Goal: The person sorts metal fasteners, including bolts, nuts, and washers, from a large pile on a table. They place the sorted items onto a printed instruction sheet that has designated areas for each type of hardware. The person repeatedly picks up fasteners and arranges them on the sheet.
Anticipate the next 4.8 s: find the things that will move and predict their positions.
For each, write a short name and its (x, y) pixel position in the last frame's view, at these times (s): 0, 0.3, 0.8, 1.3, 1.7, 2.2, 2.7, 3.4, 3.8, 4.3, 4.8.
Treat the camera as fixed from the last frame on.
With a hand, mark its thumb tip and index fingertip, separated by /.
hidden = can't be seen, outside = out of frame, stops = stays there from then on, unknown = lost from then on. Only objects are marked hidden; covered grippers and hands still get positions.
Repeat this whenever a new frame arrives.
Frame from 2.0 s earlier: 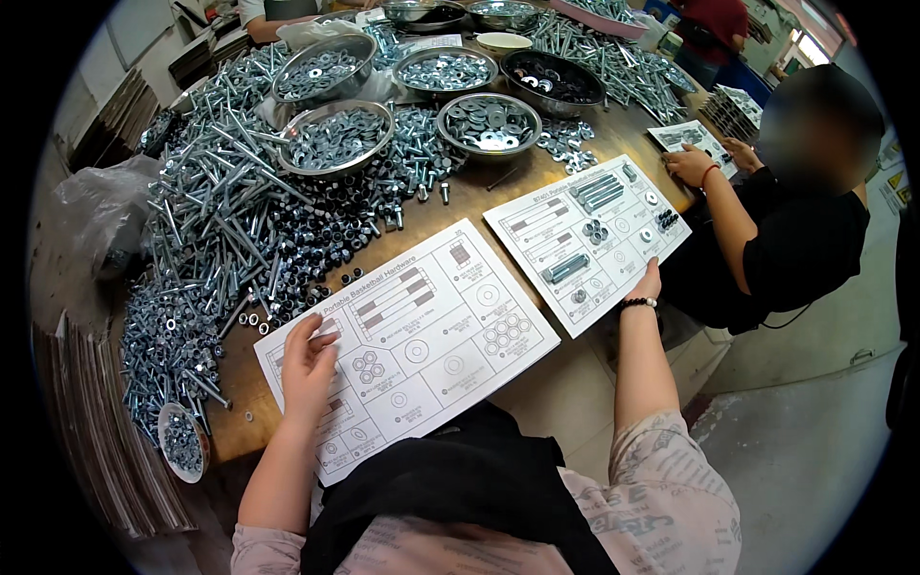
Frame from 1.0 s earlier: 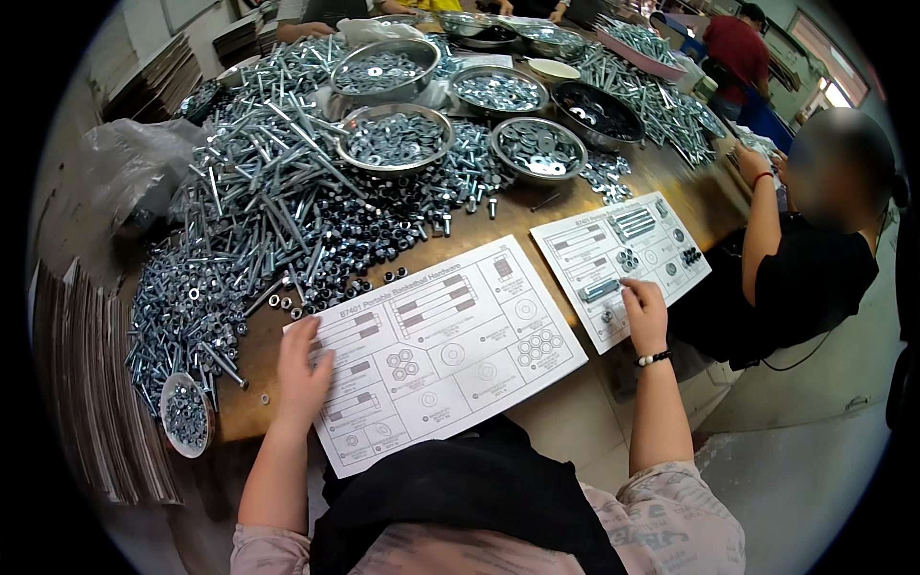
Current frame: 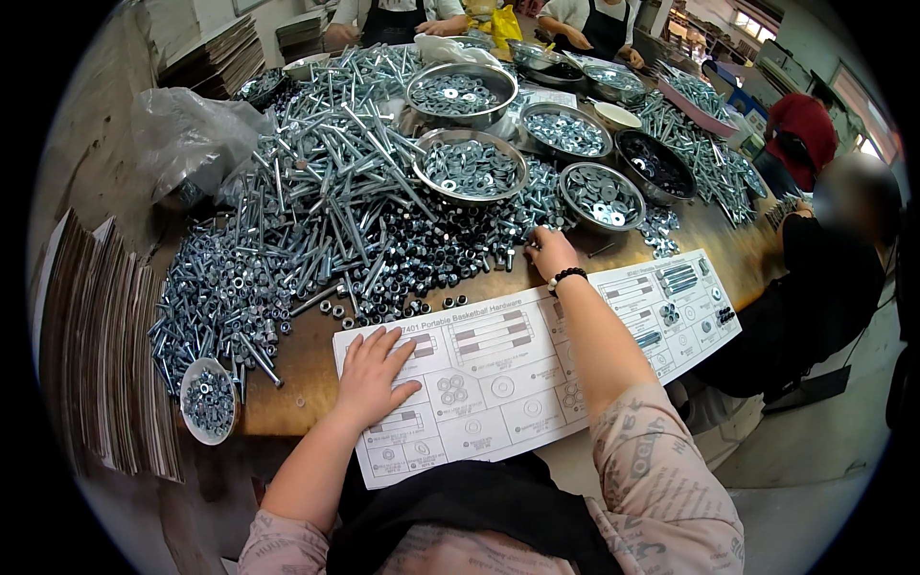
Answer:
short silver bolts: (533, 241) (550, 271) (558, 306) stops
black lock nuts: hidden hidden hidden hidden hidden hidden (425, 292) (435, 297) (565, 382) (567, 382) (576, 391)
black lock nuts: hidden hidden hidden hidden hidden hidden (443, 296) (540, 306) (592, 382) stops
left hand: (415, 385)/(409, 345) (414, 384)/(407, 344) (408, 385)/(402, 345) (483, 349)/(485, 313) (539, 331)/(537, 293) (521, 337)/(528, 298) (416, 310)/(429, 300) (429, 305)/(435, 293) (552, 390)/(559, 375) (553, 390)/(561, 373) (559, 393)/(573, 383)
right hand: (528, 248)/(533, 237) (546, 271)/(545, 262) (572, 311)/(561, 298) (558, 300)/(551, 293) (560, 298)/(556, 297) (557, 293)/(555, 282) (453, 302)/(448, 291) (543, 316)/(537, 302) (596, 389)/(590, 378) stops

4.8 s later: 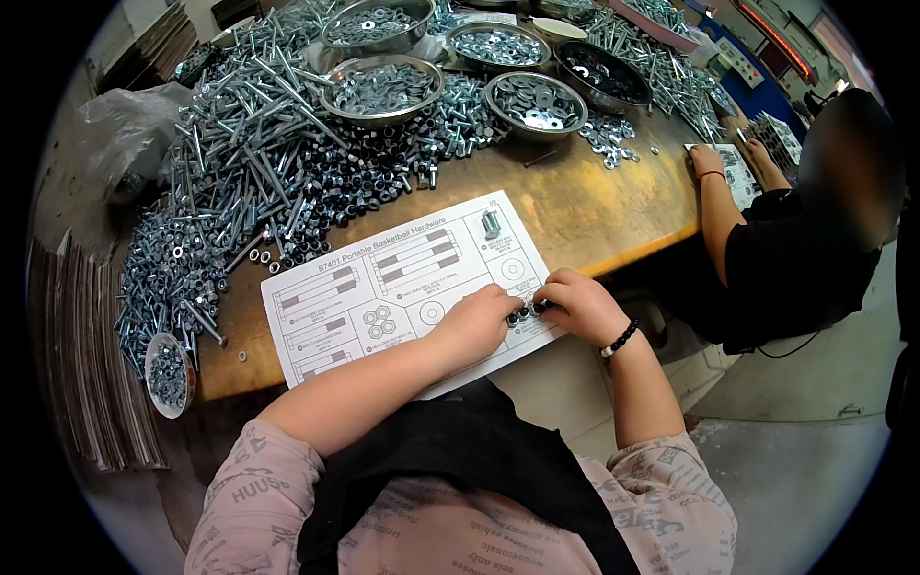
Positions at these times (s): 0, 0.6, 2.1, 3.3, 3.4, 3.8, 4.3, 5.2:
black lock nuts: hidden hidden (349, 222) (508, 292) (512, 298) (511, 305) (510, 309) hidden
black lock nuts: hidden hidden (376, 220) (529, 289) (530, 293) (532, 297) (534, 300) hidden
left hand: (502, 319)/(518, 307) (335, 259)/(338, 237) (347, 241)/(352, 237) (497, 292)/(510, 284) (499, 297)/(516, 287) (502, 305)/(518, 294) (457, 289)/(478, 275) (277, 179)/(283, 166)
right hand: (548, 315)/(540, 300) (461, 245)/(453, 233) (392, 219)/(387, 219) (545, 292)/(533, 281) (548, 294)/(533, 283) (554, 310)/(540, 291) (555, 279)/(551, 265) (339, 154)/(334, 123)

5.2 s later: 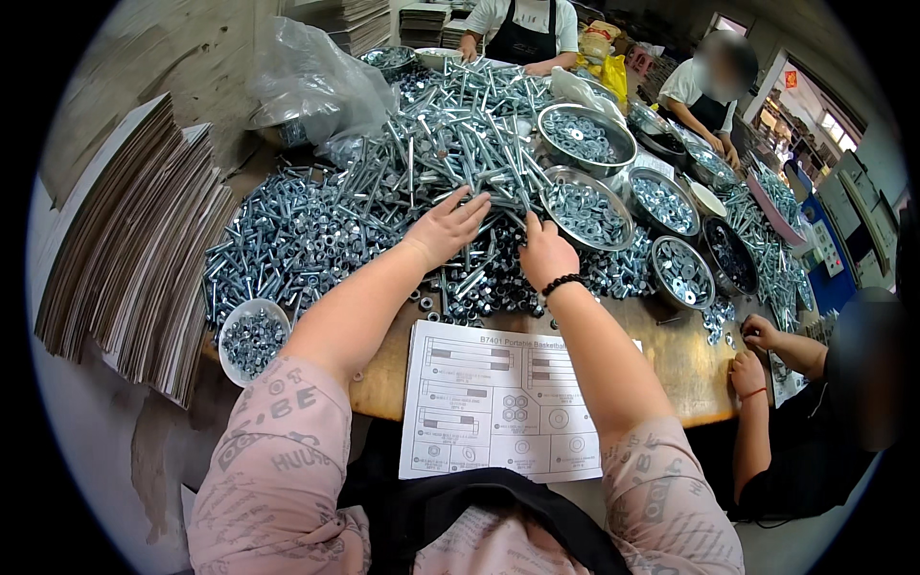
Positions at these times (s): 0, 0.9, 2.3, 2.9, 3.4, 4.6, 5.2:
bunch of long silver bolts: hidden (476, 242) (548, 369) (559, 364) (539, 372) (565, 368) (560, 369)
left hand: (462, 234)/(471, 225) (437, 251)/(434, 245) (524, 380)/(529, 353) (515, 330)/(518, 317) (462, 277)/(457, 274) (535, 386)/(548, 350) (536, 394)/(545, 347)
right hand: (527, 245)/(533, 215) (512, 241)/(515, 239) (562, 357)/(566, 346) (550, 388)/(549, 389) (553, 374)/(555, 371) (593, 396)/(594, 385) (581, 381)/(579, 365)

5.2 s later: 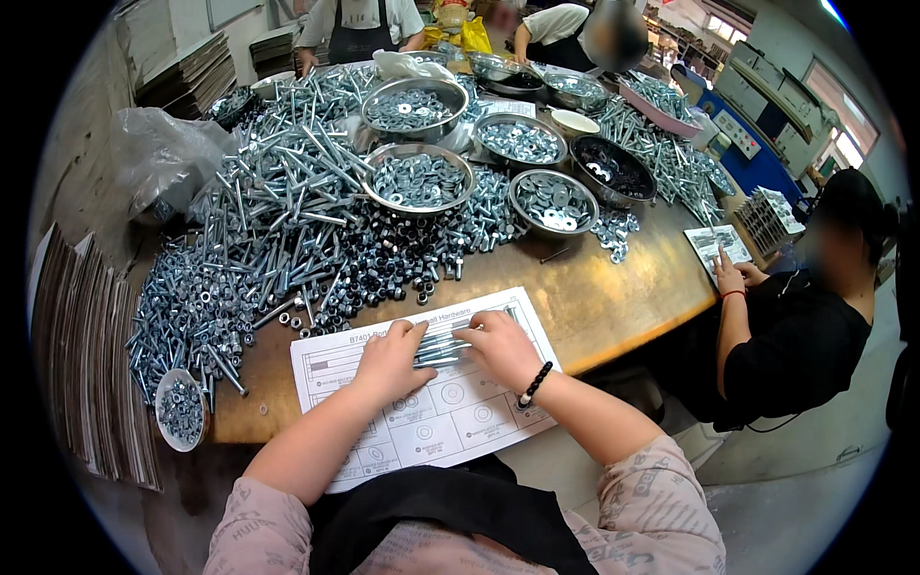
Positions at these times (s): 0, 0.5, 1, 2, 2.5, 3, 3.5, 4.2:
long silver bolt: (440, 361) (456, 349) (446, 355) stops
large silver lock nuts: hidden hidden hidden hidden hidden (259, 338) (271, 361) (269, 368)
large silver lock nut: hidden hidden hidden hidden hidden hidden (279, 363) (317, 344)
left hand: (429, 375)/(421, 326) (445, 361)/(432, 329) (385, 320)/(396, 308) (229, 372)/(233, 368) (248, 363)/(247, 353) (260, 350)/(251, 326) (262, 373)/(259, 345) (266, 377)/(262, 356)
right hand: (466, 349)/(459, 333) (513, 286)/(488, 284) (500, 285)/(474, 287) (449, 330)/(431, 326) (432, 346)/(417, 342) (387, 346)/(378, 346) (298, 367)/(288, 348) (322, 352)/(320, 339)

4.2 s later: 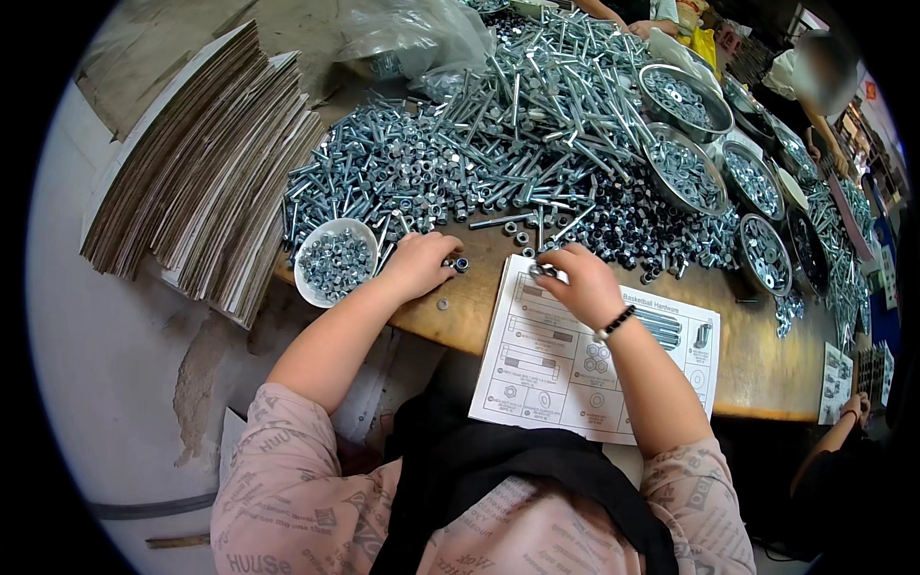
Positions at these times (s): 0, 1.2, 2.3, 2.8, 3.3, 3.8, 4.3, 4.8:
large silver lock nuts: (459, 264) (587, 354) (586, 360) (586, 359) (586, 359) (585, 358) (590, 357) (594, 357)
large silver lock nut: (543, 270) (598, 363) (597, 373) (595, 375) (595, 376) (594, 374) (591, 363) (601, 372)
large silver lock nut: hidden (598, 349) (601, 359) (598, 359) (610, 357) (624, 368) (613, 370) (469, 342)
left hand: (451, 272)/(457, 251) (586, 372)/(601, 342) (582, 377)/(598, 343) (582, 376)/(597, 344) (581, 376)/(597, 344) (579, 375)/(597, 341) (585, 375)/(597, 347) (461, 343)/(470, 326)
right hand: (540, 279)/(543, 266) (604, 373)/(612, 360) (611, 371)/(612, 352) (606, 369)/(610, 355) (609, 369)/(615, 352) (619, 383)/(630, 362) (609, 385)/(620, 364) (548, 278)/(550, 264)

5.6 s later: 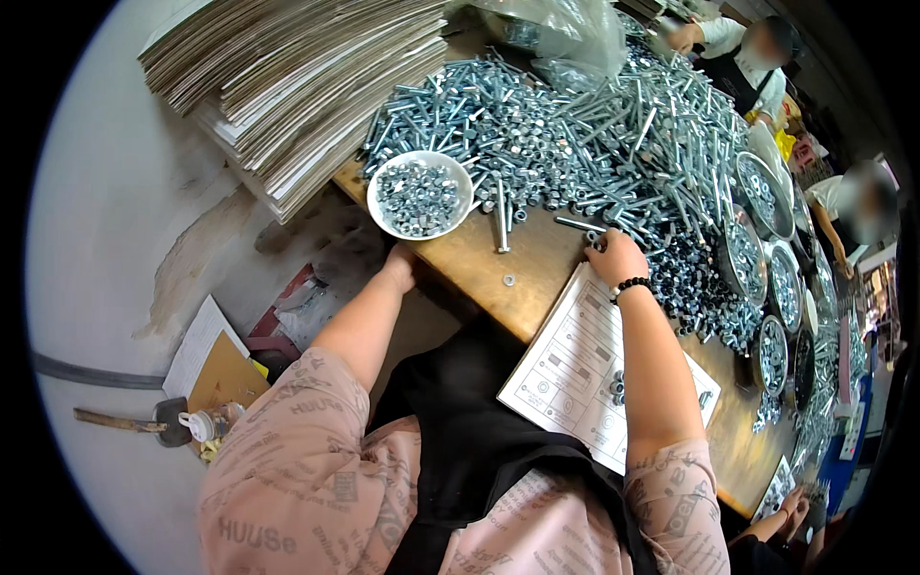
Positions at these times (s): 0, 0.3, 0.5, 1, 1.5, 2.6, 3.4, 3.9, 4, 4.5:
large silver lock nut: (598, 241) (634, 279) (664, 339) (630, 376) stops
medium silver hex bolt: hidden hidden hidden hidden hidden hidden hidden (623, 335) (621, 351) (559, 376)
medium silver hex bolt: hidden hidden hidden hidden hidden hidden hidden (595, 326) (589, 338) (567, 356)
left hand: (419, 235)/(432, 238) (413, 305)/(414, 298) (422, 342)/(426, 330) (591, 388)/(617, 360) (600, 387)/(620, 368) (395, 137)/(419, 135) (402, 104)/(401, 104) (597, 310)/(610, 302) (591, 329)/(603, 322) (553, 350)/(565, 336)
right hand: (588, 252)/(603, 247) (627, 282)/(630, 268) (660, 345)/(660, 334) (616, 398)/(633, 374) (607, 401)/(627, 378) (624, 397)/(632, 377) (625, 391)/(627, 377) (613, 355)/(628, 322) (612, 362)/(622, 340) (574, 399)/(585, 388)

